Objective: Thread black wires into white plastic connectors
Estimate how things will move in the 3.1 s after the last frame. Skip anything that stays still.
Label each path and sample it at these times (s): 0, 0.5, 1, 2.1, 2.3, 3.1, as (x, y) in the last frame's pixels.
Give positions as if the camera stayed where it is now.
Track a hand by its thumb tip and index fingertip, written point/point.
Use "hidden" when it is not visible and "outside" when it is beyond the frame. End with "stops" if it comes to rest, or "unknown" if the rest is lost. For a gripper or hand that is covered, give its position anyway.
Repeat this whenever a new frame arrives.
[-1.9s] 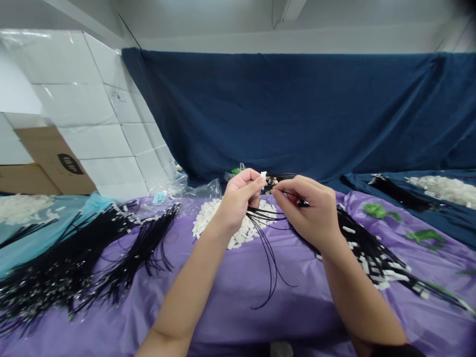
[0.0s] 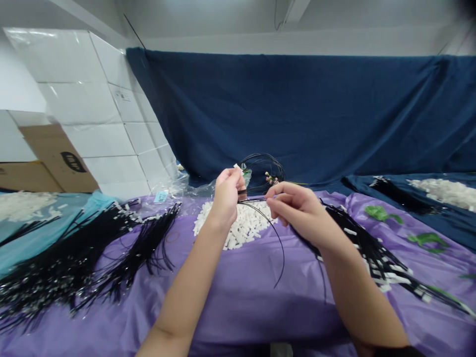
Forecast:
bunch of thin black wires: (254, 197) (257, 197) (265, 205) (271, 211) (272, 212) (252, 196)
white plastic connector: (237, 168) (244, 168) (261, 171) (271, 176) (272, 177) (232, 162)
left hand: (243, 166)/(238, 178) (251, 168)/(243, 180) (267, 170)/(259, 180) (274, 177)/(268, 188) (276, 179)/(270, 190) (233, 159)/(236, 168)
right hand: (268, 200)/(267, 204) (391, 153)/(369, 156) (289, 191)/(287, 194) (281, 192)/(282, 200) (282, 191)/(281, 202) (259, 246)/(262, 245)

